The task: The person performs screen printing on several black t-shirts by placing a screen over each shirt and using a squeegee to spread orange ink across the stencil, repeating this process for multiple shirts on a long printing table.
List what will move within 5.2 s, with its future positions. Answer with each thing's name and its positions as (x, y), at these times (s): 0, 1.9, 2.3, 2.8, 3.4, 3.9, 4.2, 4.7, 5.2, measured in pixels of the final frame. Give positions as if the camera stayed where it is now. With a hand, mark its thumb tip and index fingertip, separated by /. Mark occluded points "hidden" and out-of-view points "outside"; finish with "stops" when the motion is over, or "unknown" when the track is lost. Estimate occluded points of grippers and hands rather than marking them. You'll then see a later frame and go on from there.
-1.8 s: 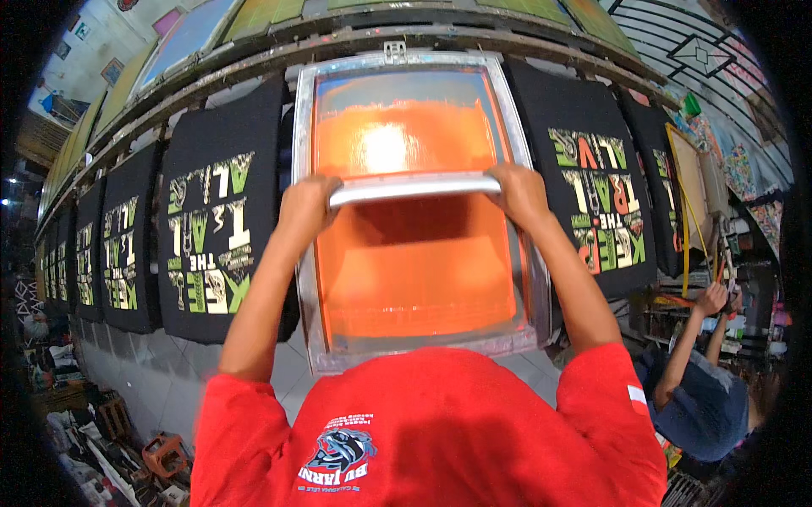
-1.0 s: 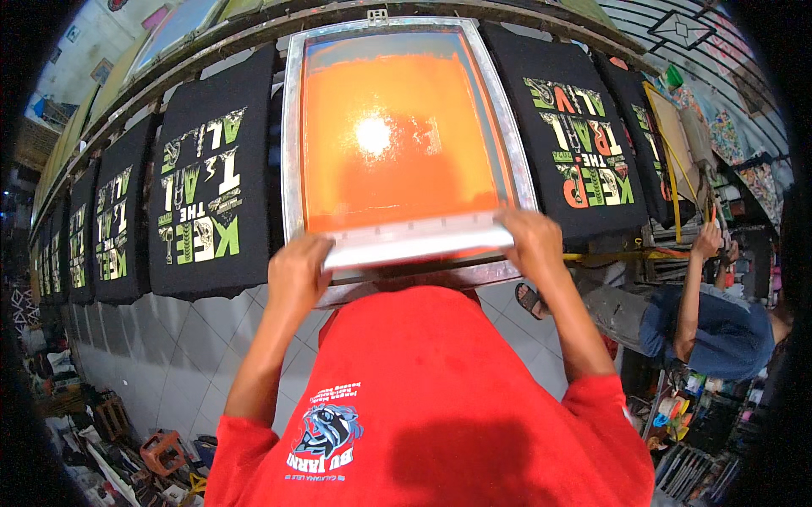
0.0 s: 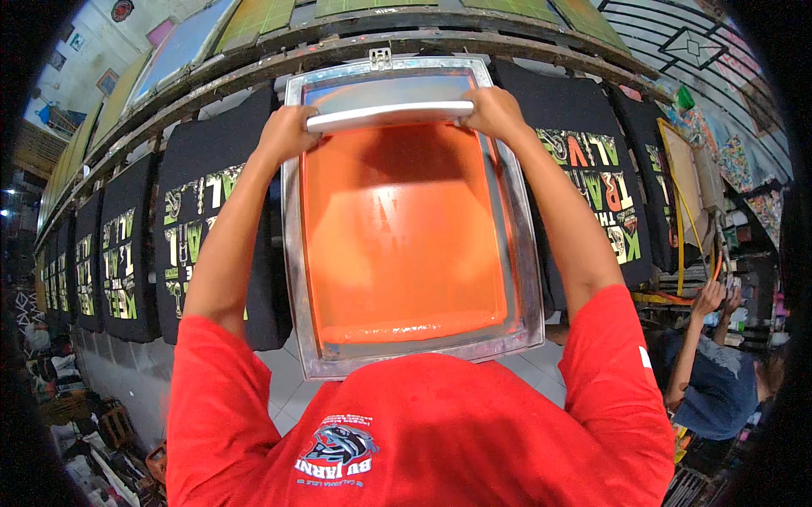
aluminium-handled squeegee: (391, 117) (404, 134) (420, 348) (422, 355) (418, 351) (272, 376) (225, 364) (224, 355) (231, 350)
metal-framed printing screen with orange ink: (403, 209) (403, 209) (403, 209) (403, 209) (398, 217) (260, 244) (216, 254) (213, 242) (222, 239)
left hand: (318, 133)/(317, 120) (319, 154)/(318, 142) (341, 363)/(345, 350) (360, 377)/(350, 356) (293, 329)/(299, 336) (179, 344)/(187, 339) (156, 336)/(166, 340) (159, 330)/(167, 332) (165, 324)/(174, 331)
right hand: (464, 120)/(465, 109) (477, 137)/(482, 123) (509, 341)/(502, 326) (487, 361)/(493, 334) (554, 298)/(547, 301) (402, 337)/(403, 334) (314, 340)/(322, 339) (317, 332)/(326, 334) (330, 331)/(340, 333)

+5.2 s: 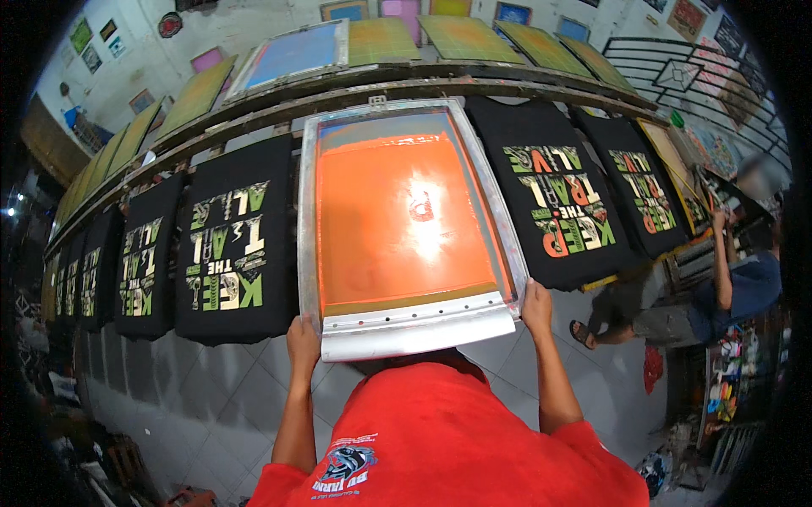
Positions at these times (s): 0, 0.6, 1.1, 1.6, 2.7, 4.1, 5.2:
aluminium-handled squeegee: (416, 326) (416, 327) (414, 329) (411, 333) (408, 257) (404, 258) (386, 147)
left hand: (305, 312)/(308, 324) (307, 313)/(308, 324) (305, 316)/(313, 323) (307, 322)/(309, 322) (322, 281)/(328, 264) (329, 283)/(334, 265) (326, 165)/(329, 158)
right hand: (532, 279)/(526, 289) (531, 280)/(527, 294) (527, 282)/(523, 283) (491, 341)/(484, 318) (491, 254)/(482, 241) (471, 247)/(471, 235) (441, 148)/(444, 138)

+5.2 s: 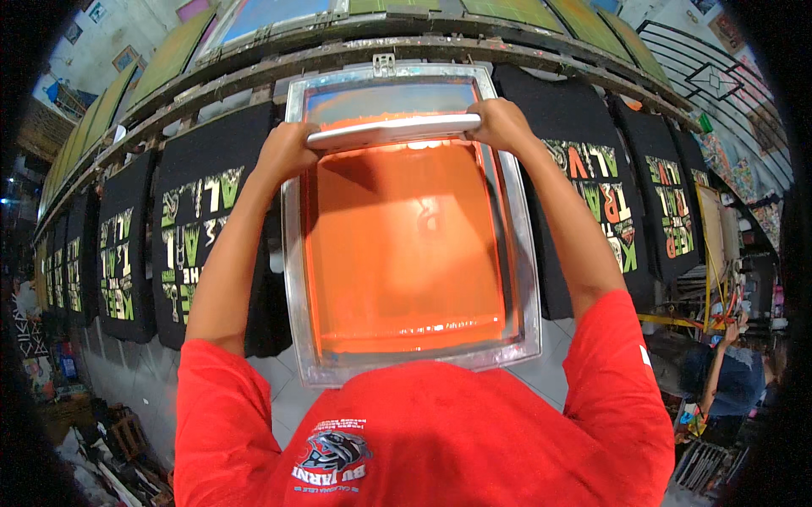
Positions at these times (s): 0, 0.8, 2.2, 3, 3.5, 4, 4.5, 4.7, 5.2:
aluminium-handled squeegee: (395, 129) (418, 334) (424, 355) (425, 351) (336, 379) (226, 367) (227, 352) (226, 352) (236, 351)
metal-framed printing screen with orange ink: (406, 215) (406, 215) (406, 215) (407, 215) (318, 223) (223, 241) (233, 228) (234, 227) (245, 223)
left hand: (315, 150)/(318, 140) (340, 353)/(340, 337) (349, 374)/(354, 359) (296, 328)/(301, 333) (223, 345)/(231, 352) (157, 338)/(167, 343) (159, 323)/(167, 328) (160, 322)/(167, 327) (169, 321)/(173, 322)
right hand: (466, 136)/(471, 122) (504, 325)/(495, 313) (501, 349)/(502, 335) (543, 303)/(538, 304) (480, 341)/(477, 340) (319, 351)/(329, 352) (322, 334)/(332, 341) (320, 335)/(328, 340) (325, 327)/(333, 330)

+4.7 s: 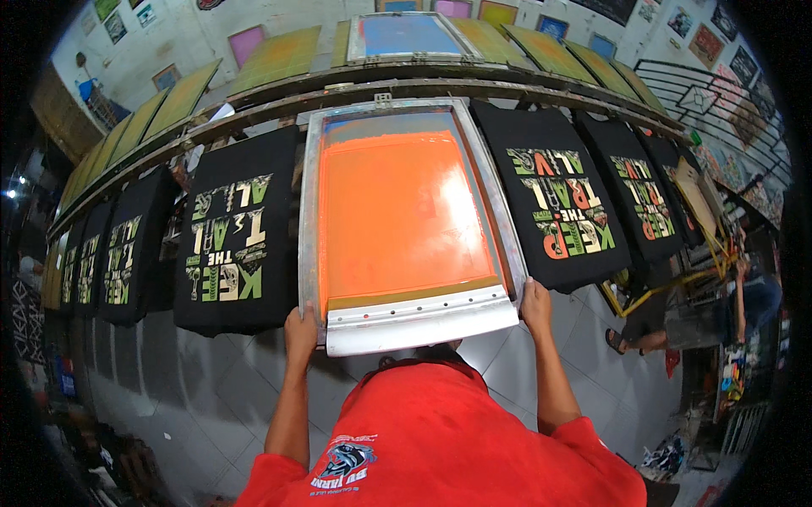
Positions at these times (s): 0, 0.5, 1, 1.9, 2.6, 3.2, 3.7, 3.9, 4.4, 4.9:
aluminium-handled squeegee: (420, 321) (420, 325) (415, 323) (411, 307) (396, 159) (404, 214) (410, 264) (411, 277) (404, 242) (390, 141)
left hand: (307, 302)/(306, 314) (311, 305)/(306, 311) (298, 315)/(306, 309) (313, 312)/(313, 310) (328, 170)/(328, 164) (335, 231)/(339, 217) (336, 285)/(336, 276) (331, 295)/(334, 278) (338, 265)/(343, 243) (329, 153)/(329, 148)
right hand: (530, 277)/(524, 289) (524, 277)/(517, 288) (521, 304)/(522, 298) (495, 310)/(492, 289) (460, 160)/(460, 149) (477, 206)/(467, 199) (483, 257)/(482, 250) (487, 273)/(483, 259) (473, 239)/(466, 225) (446, 144)/(450, 135)

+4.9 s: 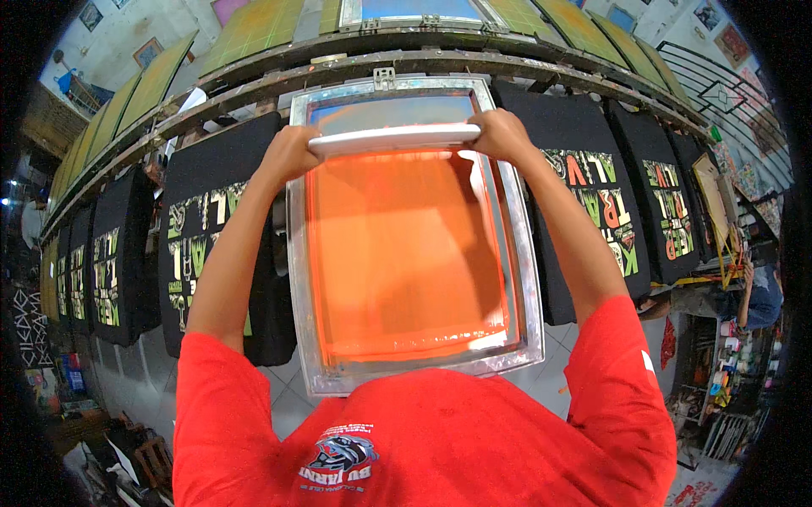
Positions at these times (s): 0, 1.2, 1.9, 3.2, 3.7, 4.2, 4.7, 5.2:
aluminium-handled squeegee: (395, 138) (407, 233) (414, 219) (421, 358) (403, 382) (239, 401) (223, 396) (228, 387)
metal-framed printing screen with orange ink: (405, 226) (405, 226) (405, 226) (400, 213) (390, 225) (244, 260) (232, 265) (242, 255)
left hand: (315, 155)/(315, 147) (331, 252)/(332, 235) (320, 245)/(318, 232) (312, 340)/(307, 339) (277, 354)/(276, 359) (158, 363)/(168, 364) (151, 362)/(164, 369) (156, 356)/(167, 362)
right hand: (466, 144)/(472, 132) (483, 231)/(482, 215) (505, 221)/(506, 204) (535, 308)/(525, 311) (540, 328)/(532, 328) (329, 373)/(336, 372) (298, 370)/(309, 374) (313, 363)/(323, 367)

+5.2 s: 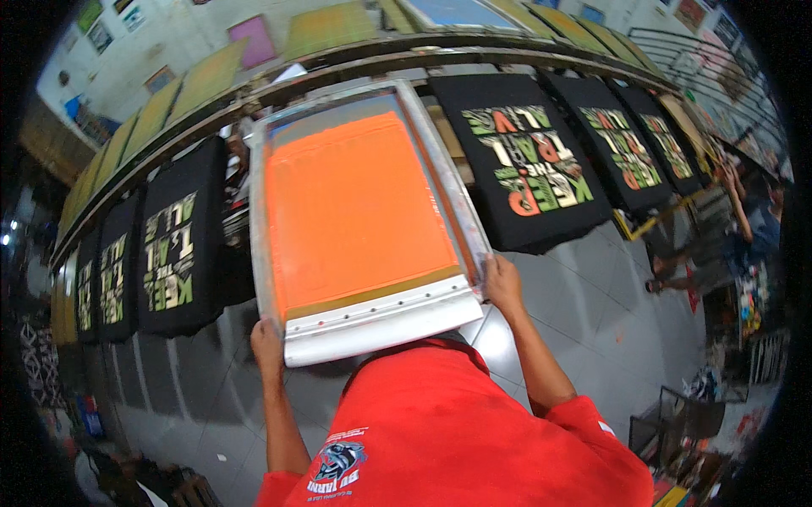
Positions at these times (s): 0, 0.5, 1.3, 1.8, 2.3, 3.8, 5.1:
aluminium-handled squeegee: (382, 321) (382, 307) (384, 303) (376, 322) (412, 351) (381, 301) (374, 304)
metal-framed printing screen with orange ink: (359, 207) (354, 198) (357, 199) (367, 202) (371, 217) (345, 190) (346, 198)
left hand: (263, 315)/(273, 327) (266, 302)/(275, 310) (270, 296)/(279, 302) (251, 314)/(260, 317) (271, 380)/(285, 377) (266, 294)/(277, 299) (265, 318)/(251, 306)
right hand: (488, 255)/(487, 267) (491, 243)/(489, 254) (492, 242)/(489, 253) (481, 255)/(481, 264) (494, 258)/(493, 252) (492, 241)/(490, 253) (458, 305)/(457, 275)

